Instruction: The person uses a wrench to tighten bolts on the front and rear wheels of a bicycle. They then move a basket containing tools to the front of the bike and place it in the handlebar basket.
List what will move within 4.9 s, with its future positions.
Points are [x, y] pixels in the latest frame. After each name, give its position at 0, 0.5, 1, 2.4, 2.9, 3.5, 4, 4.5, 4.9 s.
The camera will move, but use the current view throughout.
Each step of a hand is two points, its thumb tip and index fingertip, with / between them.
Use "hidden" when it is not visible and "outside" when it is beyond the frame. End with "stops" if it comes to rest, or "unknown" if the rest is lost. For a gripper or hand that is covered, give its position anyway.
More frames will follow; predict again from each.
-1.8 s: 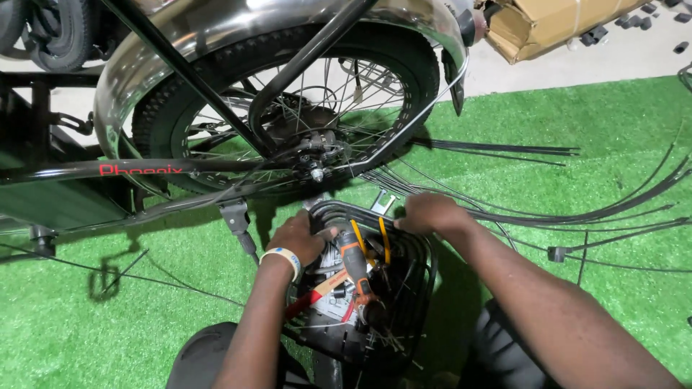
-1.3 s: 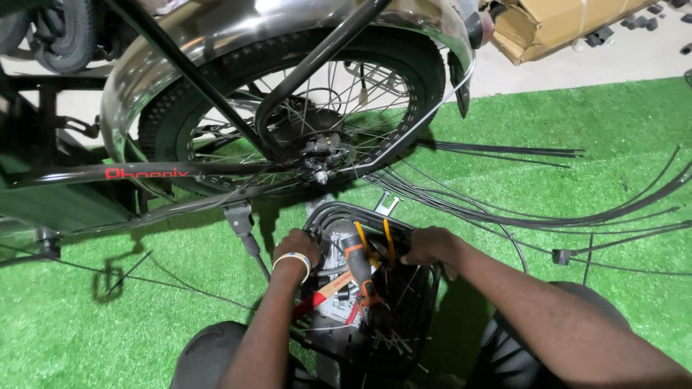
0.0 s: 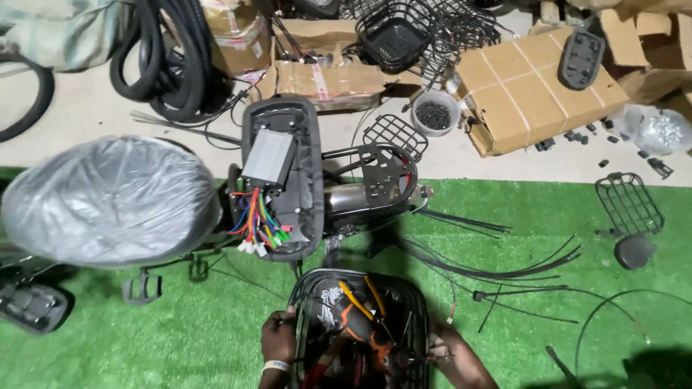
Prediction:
black wire basket of tools: [360, 333] outside outside outside outside hidden hidden hidden hidden
left hand: [290, 311]/[294, 321] outside outside unknown
right hand: [438, 322]/[427, 327] [447, 377]/[441, 375] outside outside outside unknown

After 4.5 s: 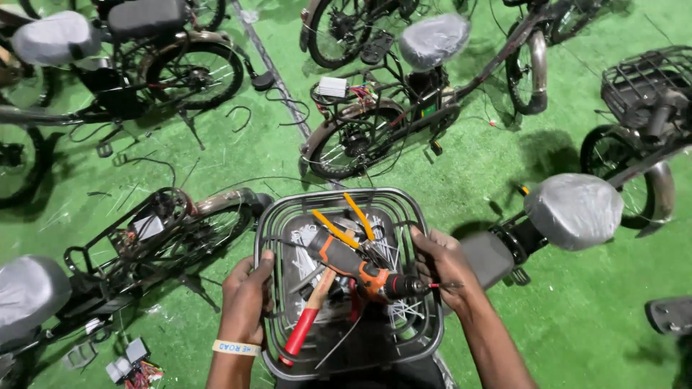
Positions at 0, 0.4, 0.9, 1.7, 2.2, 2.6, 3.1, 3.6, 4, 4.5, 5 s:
black wire basket of tools: [349, 283] [314, 225] [238, 144] [284, 88] [364, 66] [397, 12] outside outside [510, 7] [510, 34] [504, 48]
left hand: [266, 254]/[276, 264] [250, 205]/[254, 219] [217, 120]/[227, 133] [279, 60]/[280, 76] [339, 67]/[338, 77] [385, 4]/[379, 23] outside/[405, 13] outside/[451, 13] [479, 6]/[471, 18] [479, 34]/[473, 43] [485, 44]/[476, 53]
right hand: [413, 232]/[420, 244] [373, 196]/[392, 212] [296, 150]/[293, 167] [327, 97]/[323, 110] [397, 56]/[392, 69] [437, 23]/[428, 33] [461, 19]/[452, 29] [519, 13]/[511, 27] [536, 20]/[529, 38] [522, 51]/[519, 65] [508, 70]/[500, 86]

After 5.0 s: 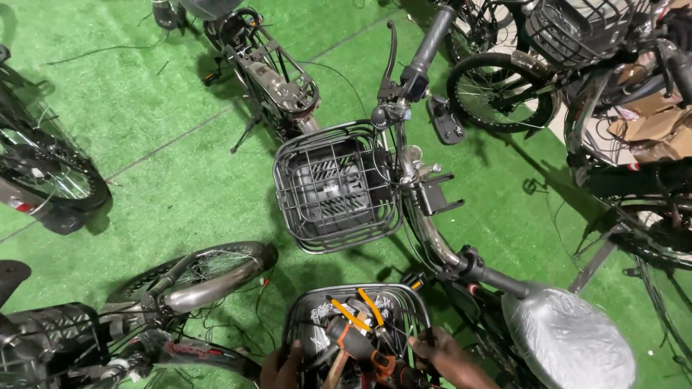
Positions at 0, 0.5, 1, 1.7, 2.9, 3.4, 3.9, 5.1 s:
black wire basket of tools: [357, 340] [353, 331] [354, 310] [348, 287] stops
bunch of white zip ties: hidden hidden hidden hidden [371, 282] [380, 340] [473, 380] [457, 141]
left hand: [297, 349]/[296, 354] [304, 327]/[303, 331] [322, 299]/[314, 307] [330, 291]/[311, 287] [366, 316]/[350, 298] unknown
right hand: [412, 342]/[417, 343] [399, 315]/[402, 321] [379, 288]/[388, 295] [375, 277]/[378, 276] [370, 287]/[373, 295] [391, 331]/[392, 312] [476, 334]/[444, 343] [442, 152]/[442, 141]

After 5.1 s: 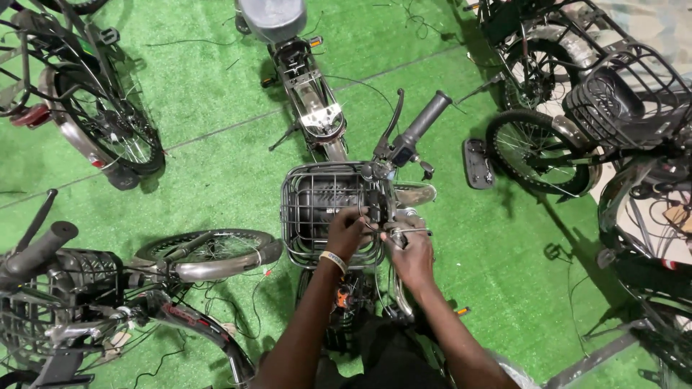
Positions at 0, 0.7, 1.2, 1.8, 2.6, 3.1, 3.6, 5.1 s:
bunch of white zip ties: [398, 233] [414, 225] [419, 216] [409, 216] [419, 211] [418, 212] [422, 210] [411, 215]
left hand: [362, 218]/[364, 212] [356, 218]/[354, 211] [380, 228]/[380, 213] [353, 183]/[351, 173] [354, 184]/[355, 178] [353, 205]/[350, 206] [356, 202]/[357, 210] [353, 191]/[368, 184]
right hand: [384, 239]/[386, 230] [398, 227]/[405, 231] [399, 221]/[406, 219] [403, 221]/[411, 229] [401, 218]/[407, 217] [405, 216]/[409, 218] [410, 215]/[414, 216] [401, 217]/[410, 219]

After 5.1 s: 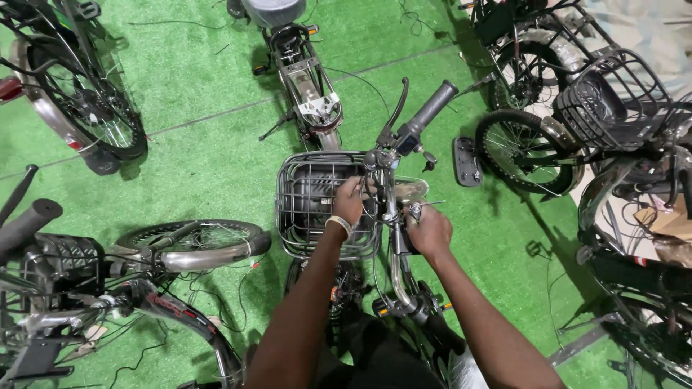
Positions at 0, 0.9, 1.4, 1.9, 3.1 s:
bunch of white zip ties: [414, 212] [405, 261] [410, 280] hidden outside
left hand: [356, 186]/[371, 180] [353, 218]/[349, 210] [364, 244]/[363, 240] [378, 261]/[386, 262] outside
right hand: [405, 213]/[413, 215] [390, 254]/[392, 245] [403, 270]/[406, 265] [393, 289]/[401, 243] outside

